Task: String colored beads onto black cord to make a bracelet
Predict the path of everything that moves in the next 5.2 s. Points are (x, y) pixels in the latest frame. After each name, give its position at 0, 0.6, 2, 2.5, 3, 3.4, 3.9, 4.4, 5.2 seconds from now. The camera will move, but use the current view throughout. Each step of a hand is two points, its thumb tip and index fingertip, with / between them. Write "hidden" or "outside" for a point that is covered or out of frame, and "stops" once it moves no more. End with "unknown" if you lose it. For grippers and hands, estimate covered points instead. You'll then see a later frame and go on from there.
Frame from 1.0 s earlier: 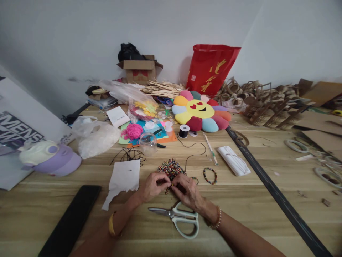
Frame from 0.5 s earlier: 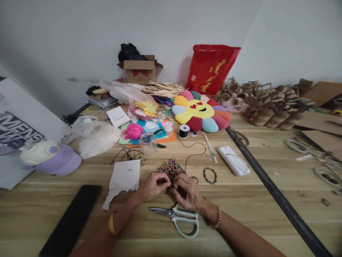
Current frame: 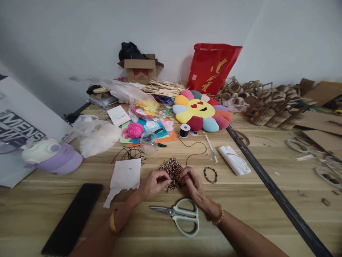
black cord with strung beads: (185, 168) (184, 185) (191, 178) (191, 176) (190, 175) (191, 176) (190, 177) (187, 172) (186, 173)
left hand: (171, 181)/(170, 184) (173, 193)/(173, 197) (175, 188)/(173, 194) (169, 186)/(168, 193) (168, 187)/(171, 186) (166, 183)/(165, 188) stops

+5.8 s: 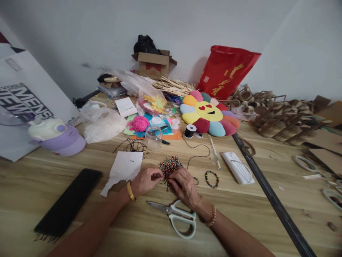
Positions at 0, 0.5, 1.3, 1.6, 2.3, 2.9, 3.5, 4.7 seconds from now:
black cord with strung beads: (188, 173) (189, 171) (189, 171) (190, 171) (189, 166) (187, 165) (189, 168) (193, 175)
small colored bead: hidden hidden hidden hidden hidden hidden (159, 177) (167, 179)
left hand: (161, 178)/(162, 181) (159, 180)/(162, 180) (154, 180)/(155, 180) (156, 180)/(156, 179) (156, 179)/(157, 180) (155, 178)/(155, 181) (155, 178)/(157, 181) (169, 181)/(164, 181)
right hand: (170, 180)/(168, 182) (172, 178)/(169, 181) (171, 178)/(168, 178) (171, 177)/(168, 179) (183, 168)/(181, 170) (188, 163)/(186, 167) (178, 173)/(176, 176) (173, 180)/(171, 182)

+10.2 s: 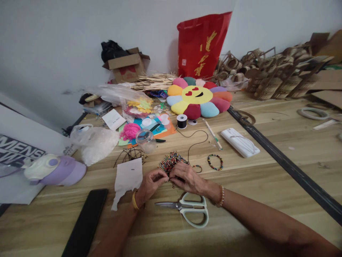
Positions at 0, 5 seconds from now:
black cord with strung beads: (190, 166) (188, 155)
left hand: (170, 178)/(167, 181) (168, 156)/(176, 160)
right hand: (171, 179)/(171, 181) (174, 166)/(175, 168)

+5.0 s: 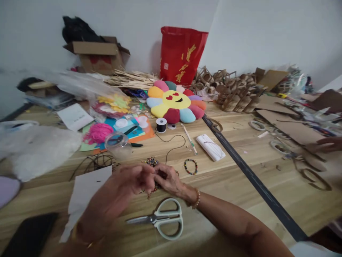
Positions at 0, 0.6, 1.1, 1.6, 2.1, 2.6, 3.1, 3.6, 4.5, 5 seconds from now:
black cord with strung beads: (166, 162) (168, 164) (168, 165) (168, 165) (168, 169) stops
left hand: (144, 167)/(152, 171) (151, 186)/(147, 188) (148, 192)/(149, 195) (148, 193)/(149, 196) (143, 188)/(143, 189) stops
right hand: (151, 175)/(152, 177) (151, 176)/(152, 178) (151, 177)/(151, 179) (151, 177)/(151, 180) (151, 183)/(151, 187) (149, 186)/(150, 189) stops

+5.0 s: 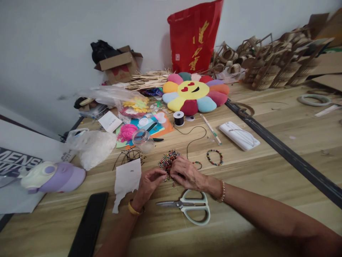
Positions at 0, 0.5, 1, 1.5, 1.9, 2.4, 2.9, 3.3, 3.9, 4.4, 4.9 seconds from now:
black cord with strung beads: (189, 161) (189, 160) (189, 160) (189, 161) (189, 161) (189, 162) (188, 161) (188, 161) (186, 156) stops
left hand: (168, 177)/(166, 176) (168, 177)/(166, 177) (169, 178)/(167, 178) (169, 179)/(167, 178) (169, 179)/(166, 180) (168, 179)/(167, 181) (169, 178)/(167, 180) (168, 177)/(167, 175) (173, 184)/(175, 187) (171, 181)/(173, 184) (174, 179)/(176, 182)
right hand: (171, 175)/(173, 178) (172, 174)/(173, 178) (171, 176)/(172, 179) (171, 177)/(172, 179) (170, 178)/(170, 179) (174, 184)/(177, 185) (171, 178)/(171, 179) (172, 173)/(172, 175) (174, 167)/(172, 168) stops

